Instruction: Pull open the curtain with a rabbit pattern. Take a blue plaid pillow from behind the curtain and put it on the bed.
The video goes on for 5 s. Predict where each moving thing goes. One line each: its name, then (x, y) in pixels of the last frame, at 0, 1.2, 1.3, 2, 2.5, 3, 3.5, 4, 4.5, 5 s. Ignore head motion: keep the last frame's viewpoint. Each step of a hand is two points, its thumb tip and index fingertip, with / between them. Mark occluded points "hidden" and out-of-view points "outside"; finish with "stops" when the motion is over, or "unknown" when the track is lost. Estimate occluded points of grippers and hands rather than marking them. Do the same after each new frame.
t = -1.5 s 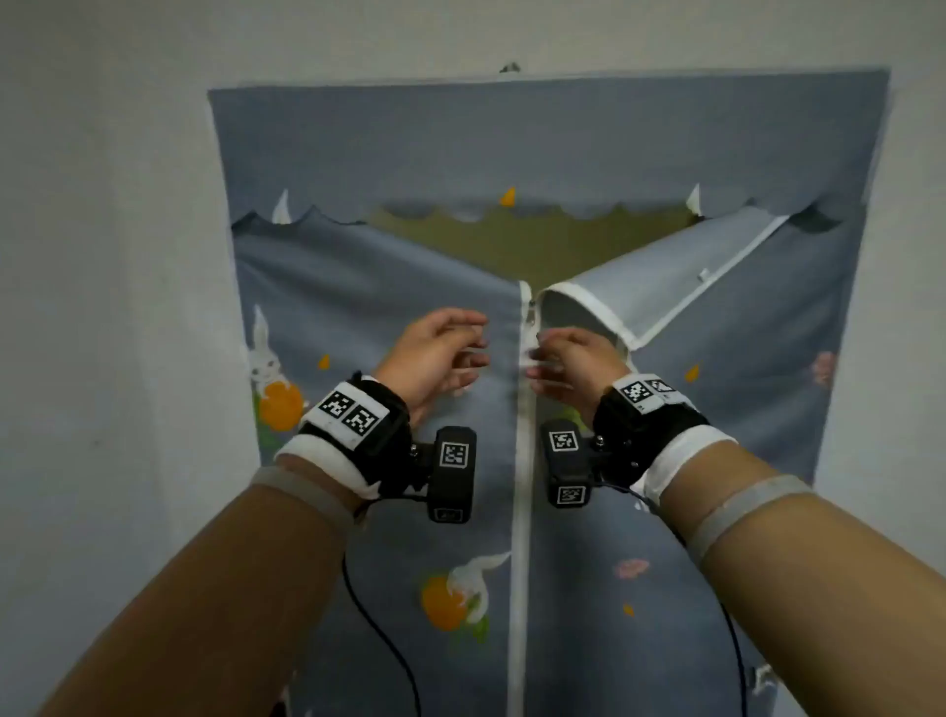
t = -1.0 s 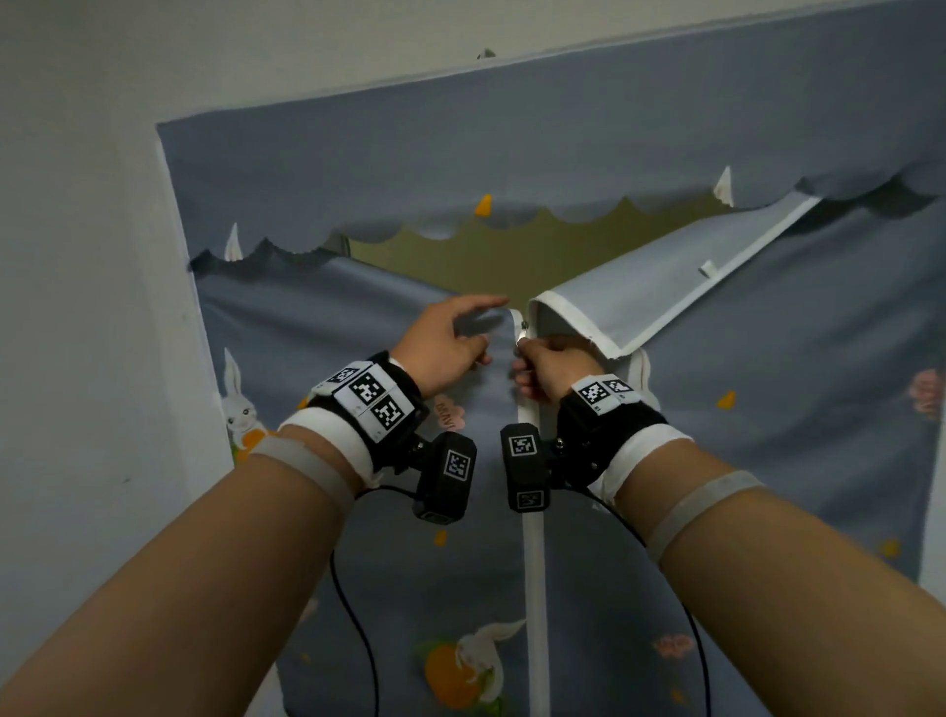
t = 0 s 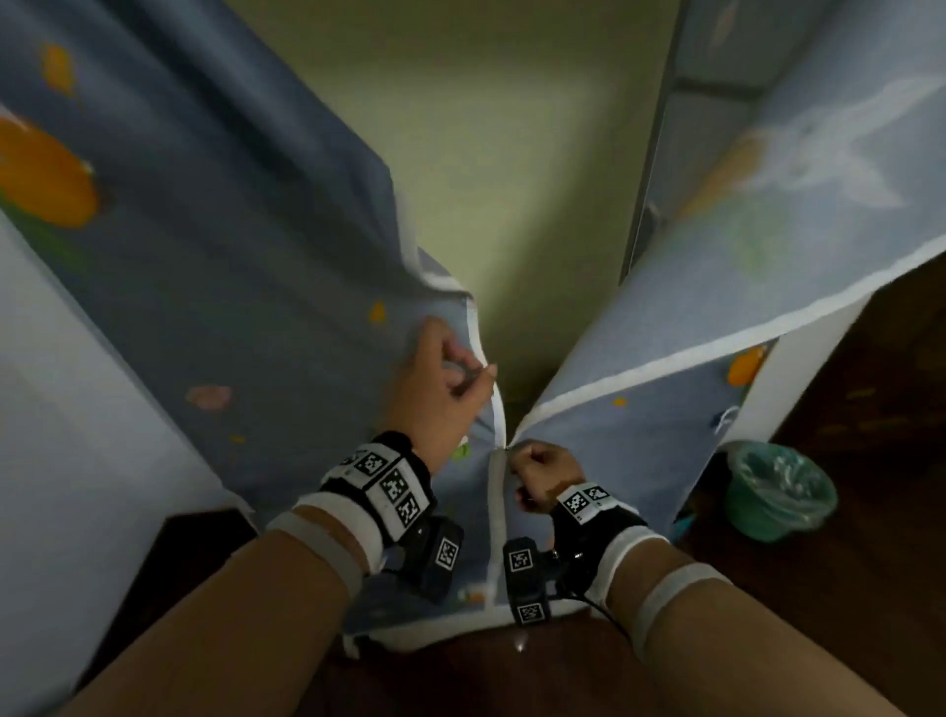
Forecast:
blue rabbit-pattern zip curtain: (498, 461) (526, 563) (524, 571) (578, 557) (701, 360) (720, 416) (726, 453) stops
blue plaid pillow: hidden (553, 444) (553, 444) (553, 444) (553, 444) (553, 444) (560, 447) (543, 449) (535, 386) (356, 155)
left hand: (493, 371)/(466, 362) (441, 553)/(450, 574) (422, 561)/(434, 576) (385, 579)/(418, 608) (517, 453)/(531, 464) (537, 439)/(537, 442) (517, 438)/(490, 431) (495, 434)/(486, 437) (474, 436)/(469, 437) (96, 608)/(20, 547)
right hand: (515, 459)/(509, 467) (498, 594)/(502, 607) (499, 602)/(500, 612) (494, 597)/(492, 609) (587, 450)/(593, 421) (597, 505)/(617, 493) (548, 493)/(572, 506) (561, 449)/(574, 479) (584, 409)/(580, 421) (407, 468)/(404, 395)

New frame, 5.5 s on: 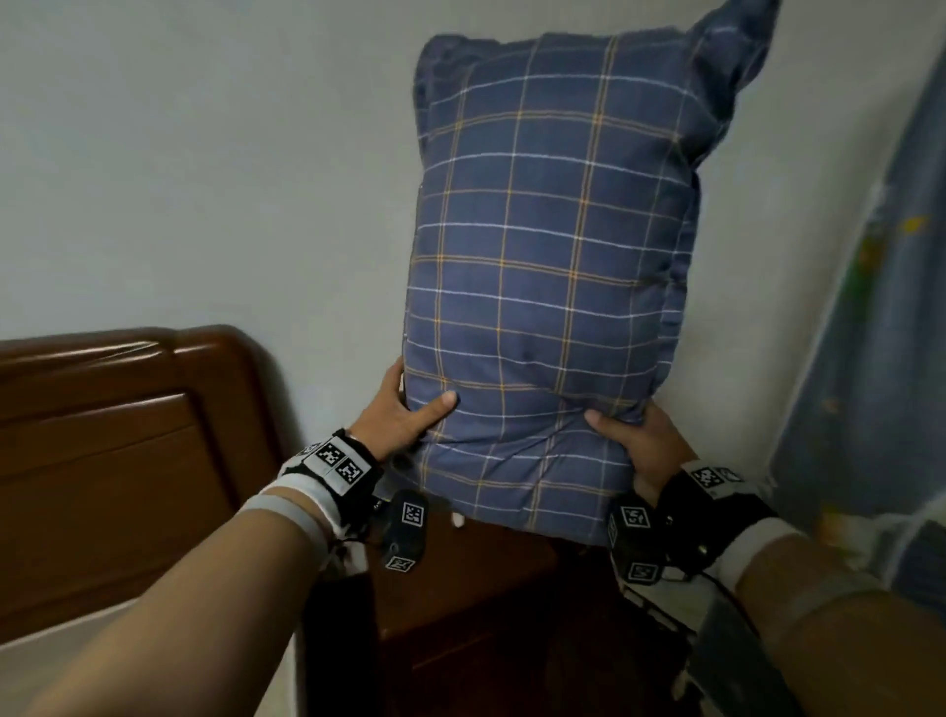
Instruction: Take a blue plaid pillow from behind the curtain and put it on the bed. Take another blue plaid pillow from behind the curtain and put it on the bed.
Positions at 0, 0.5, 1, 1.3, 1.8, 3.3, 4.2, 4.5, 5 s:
blue plaid pillow: (554, 281) (210, 359) outside outside outside outside outside outside hidden
left hand: (457, 391)/(426, 356) (207, 451)/(182, 443) outside outside outside outside outside outside (356, 292)/(367, 298)
right hand: (586, 415)/(592, 383) (315, 413)/(317, 386) (18, 499)/(40, 467) outside outside outside outside outside (405, 292)/(400, 305)

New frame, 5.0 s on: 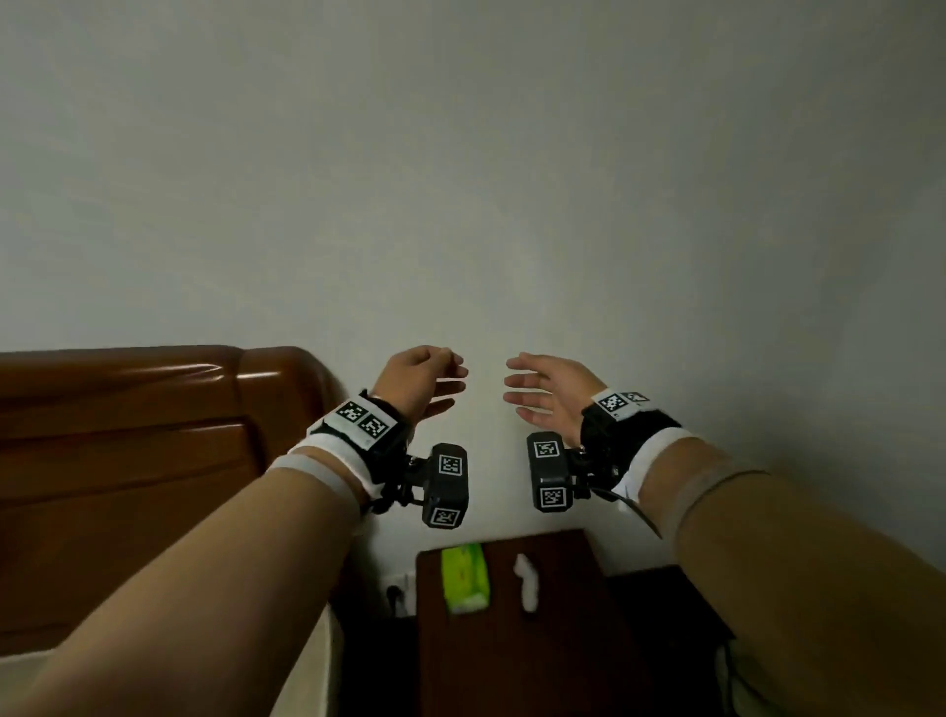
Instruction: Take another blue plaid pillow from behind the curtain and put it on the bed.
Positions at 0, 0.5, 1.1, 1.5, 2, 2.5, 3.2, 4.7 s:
blue plaid pillow: hidden hidden outside outside outside outside hidden (74, 682)
left hand: (449, 352)/(464, 363) outside outside outside outside outside unknown
right hand: (517, 357)/(507, 369) outside unknown

